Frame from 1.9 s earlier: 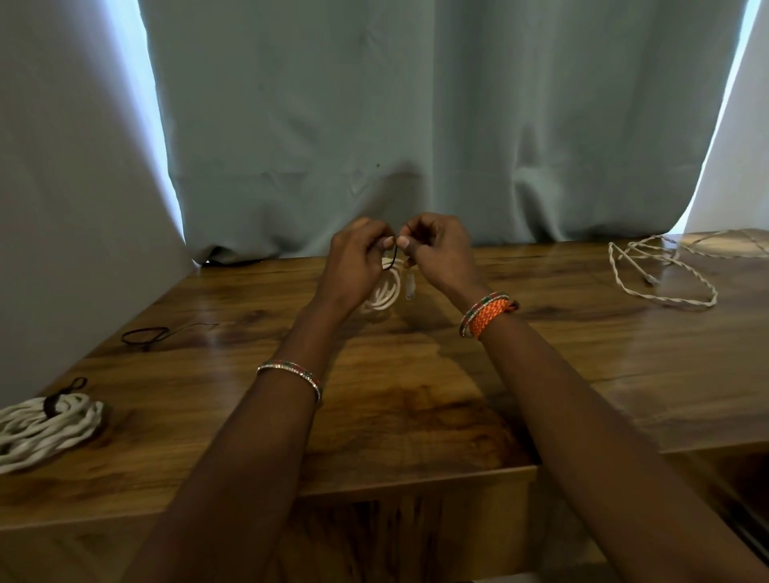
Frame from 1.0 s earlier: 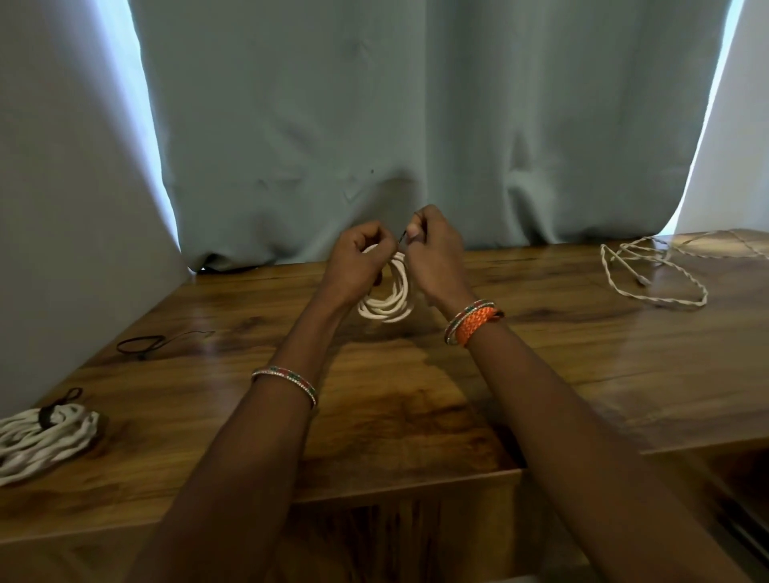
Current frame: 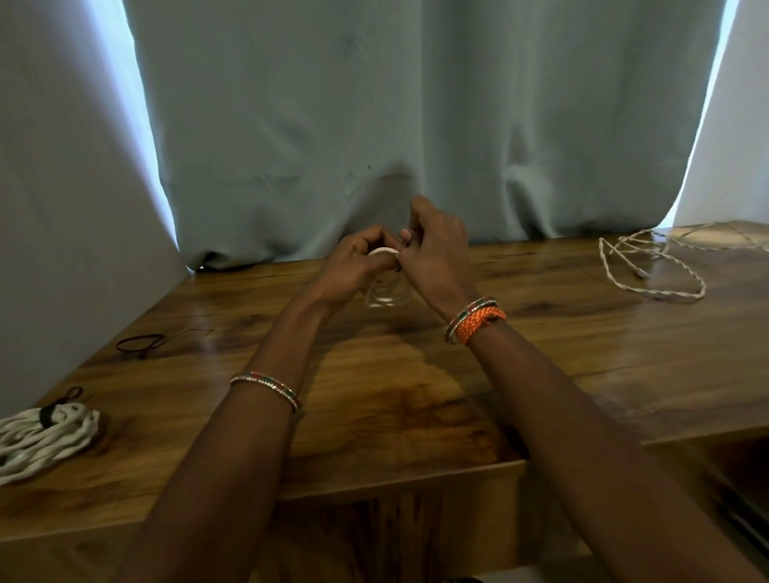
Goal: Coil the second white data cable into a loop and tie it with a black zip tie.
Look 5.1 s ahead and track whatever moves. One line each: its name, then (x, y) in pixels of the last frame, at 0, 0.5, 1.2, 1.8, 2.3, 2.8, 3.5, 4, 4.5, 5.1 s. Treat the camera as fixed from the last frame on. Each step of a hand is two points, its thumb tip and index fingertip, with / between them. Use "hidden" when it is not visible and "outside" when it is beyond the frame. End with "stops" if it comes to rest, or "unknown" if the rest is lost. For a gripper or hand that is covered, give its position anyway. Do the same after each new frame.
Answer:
white coiled data cable: (386, 276) (401, 276) (395, 282) (396, 265) (402, 270) (401, 277) (431, 263) (410, 289) (396, 291) (398, 291)
black zip tie: (404, 244) (414, 239) (404, 249) (416, 241) (419, 243) (413, 242) (424, 220) (420, 246) (400, 256) (408, 256)
left hand: (406, 259)/(401, 255) (408, 251)/(411, 237) (398, 259)/(403, 245) (415, 244)/(403, 232) (417, 254)/(414, 238) (409, 248)/(409, 237) (390, 208)/(408, 228) (416, 256)/(422, 246) (396, 253)/(400, 262) (402, 255)/(404, 258)
right hand: (401, 234)/(412, 234) (415, 215)/(424, 223) (403, 234)/(405, 239) (423, 233)/(416, 229) (423, 226)/(429, 231) (417, 229)/(422, 233) (426, 208)/(438, 209) (416, 233)/(425, 227) (398, 238)/(404, 240) (417, 262)/(419, 260)

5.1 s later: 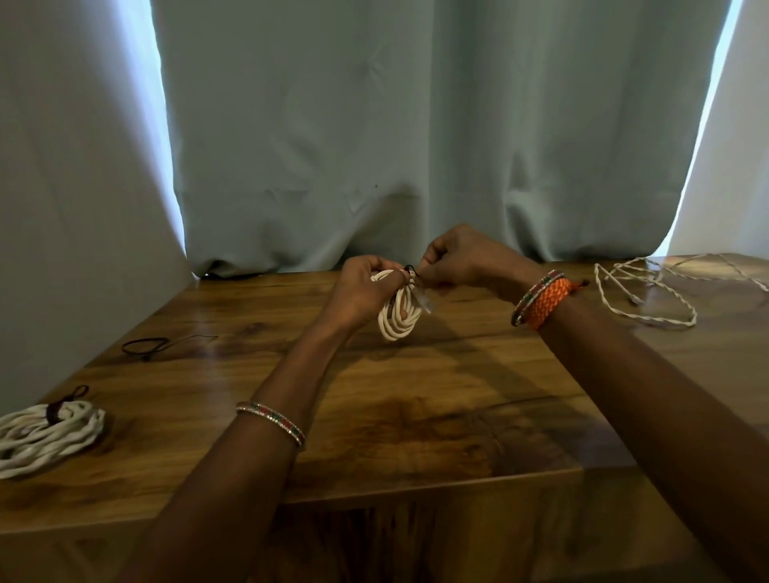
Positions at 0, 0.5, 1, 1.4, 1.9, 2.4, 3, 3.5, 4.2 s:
left hand: (406, 270)/(407, 274) (406, 277)/(413, 284) (400, 276)/(408, 290) (399, 277)/(403, 293) (399, 274)/(404, 288) stops
right hand: (419, 278)/(422, 276) (418, 263)/(413, 259) (414, 273)/(411, 270) (406, 279)/(409, 276) (412, 274)/(403, 267) stops

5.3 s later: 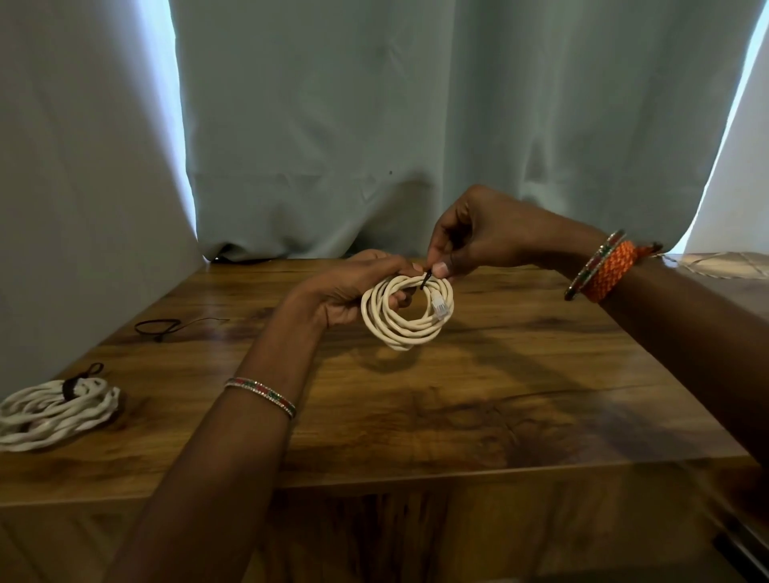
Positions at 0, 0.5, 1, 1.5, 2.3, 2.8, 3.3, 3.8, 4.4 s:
white coiled data cable: (407, 311) (407, 311) (402, 309) (408, 307) (419, 289) (424, 285) (431, 290) stops
black zip tie: (425, 278) (426, 277) (426, 274) (428, 273) (444, 257) (446, 254) (452, 255) (452, 248) (447, 251)
left hand: (421, 271)/(427, 284) (424, 271)/(428, 285) (426, 271)/(427, 283) (424, 270)/(427, 275) (438, 265)/(443, 257) (442, 259)/(447, 251) (445, 260)/(453, 255) (447, 255)/(454, 248) (442, 255)/(449, 251)
right hand: (433, 273)/(426, 265) (437, 270)/(429, 265) (440, 259)/(436, 263) (446, 262)/(440, 263) (462, 263)/(445, 247) (460, 266)/(452, 247) (468, 247)/(457, 237) (473, 233)/(457, 235) (464, 245)/(452, 241)

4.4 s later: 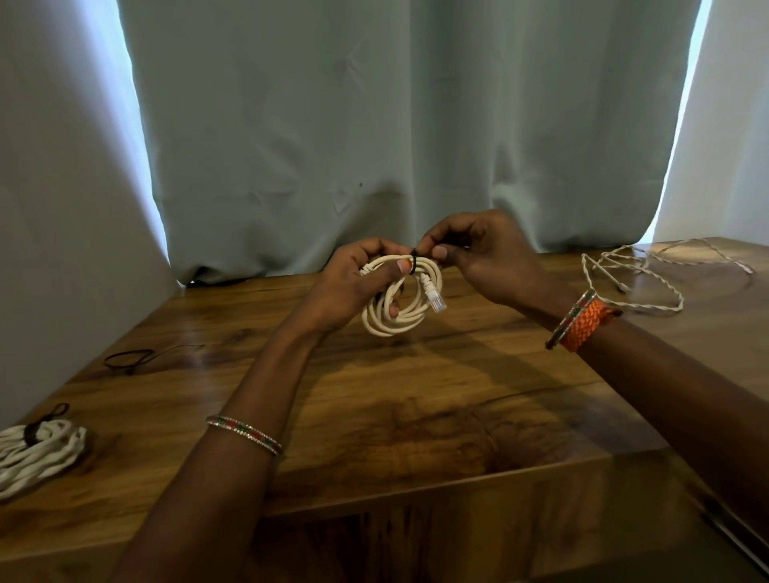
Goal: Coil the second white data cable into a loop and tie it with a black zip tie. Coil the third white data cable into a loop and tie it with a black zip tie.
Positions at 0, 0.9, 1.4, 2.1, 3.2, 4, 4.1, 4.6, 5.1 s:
white coiled data cable: (400, 296) (398, 314) (395, 314) (401, 341) (400, 350) (386, 297) (386, 299) (263, 308) (146, 314)
black zip tie: (413, 260) (419, 283) (416, 282) (428, 312) (426, 323) (394, 258) (393, 260) (282, 280) hidden
left hand: (409, 263)/(415, 259) (414, 286)/(421, 281) (412, 285)/(418, 283) (420, 307)/(440, 311) (422, 318)/(432, 320) (384, 249)/(393, 252) (383, 250)/(395, 255) (154, 248)/(180, 255) (61, 303)/(84, 304)
right hand: (430, 253)/(417, 249) (435, 278)/(418, 263) (438, 266)/(414, 262) (435, 317)/(433, 299) (425, 321)/(424, 315) (404, 286)/(413, 253) (399, 300)/(394, 278) (281, 281)/(288, 296) (161, 290)/(184, 301)

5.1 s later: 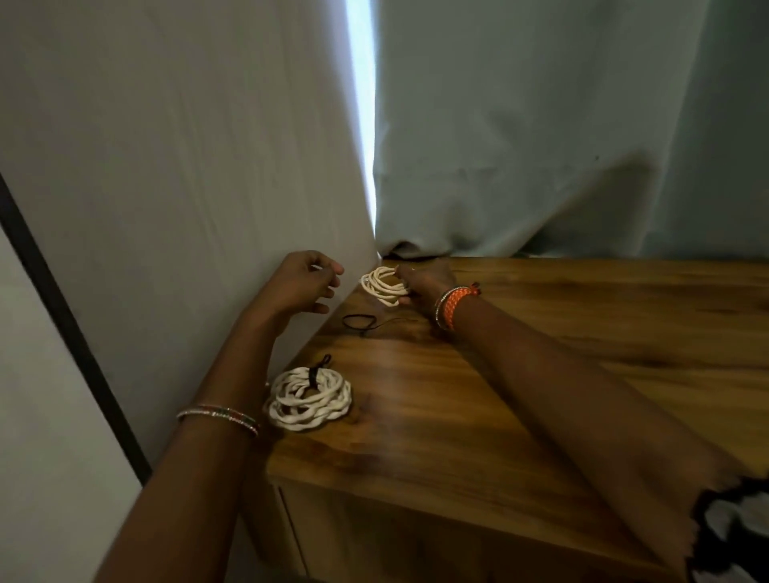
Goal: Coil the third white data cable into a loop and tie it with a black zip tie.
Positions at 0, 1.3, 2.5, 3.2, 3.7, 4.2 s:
left hand: (328, 267)/(343, 270) (708, 219)/(664, 173) (724, 276)/(715, 295) (651, 256)/(693, 272) (612, 290)/(636, 276) (634, 265)/(675, 268)
right hand: (387, 262)/(400, 274) outside outside (647, 292)/(644, 292) (626, 356)/(611, 349) (689, 395)/(685, 396)

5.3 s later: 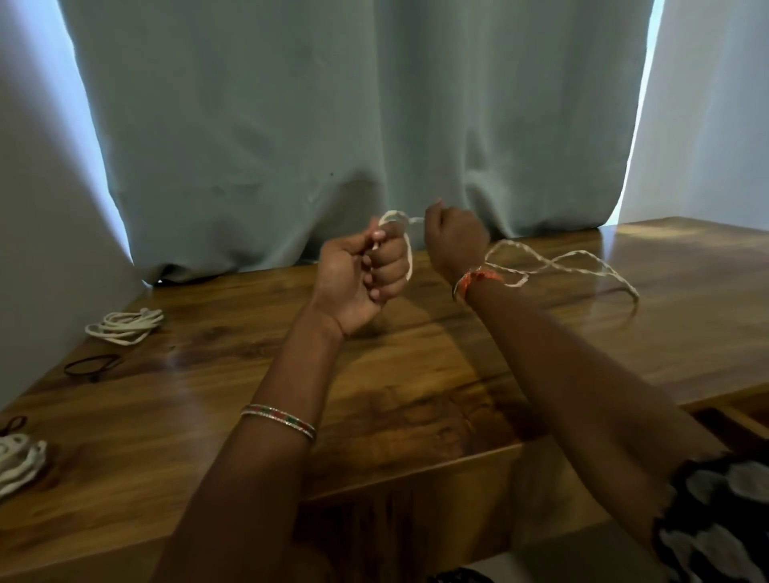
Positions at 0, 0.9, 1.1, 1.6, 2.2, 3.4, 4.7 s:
white twisted data cable: (511, 252) (490, 300) (492, 297) (511, 256) (449, 260) (333, 280) (431, 279)
left hand: (389, 226)/(381, 239) (339, 270)/(342, 276) (373, 301)/(373, 310) (388, 269)/(398, 281) (354, 251)/(357, 256) (330, 262)/(331, 269) (388, 259)/(393, 252)
right hand: (437, 197)/(437, 231) (351, 365)/(355, 357) (373, 353)/(364, 344) (409, 252)/(402, 256) (403, 270)/(394, 249) (338, 270)/(326, 269) (379, 293)/(383, 277)

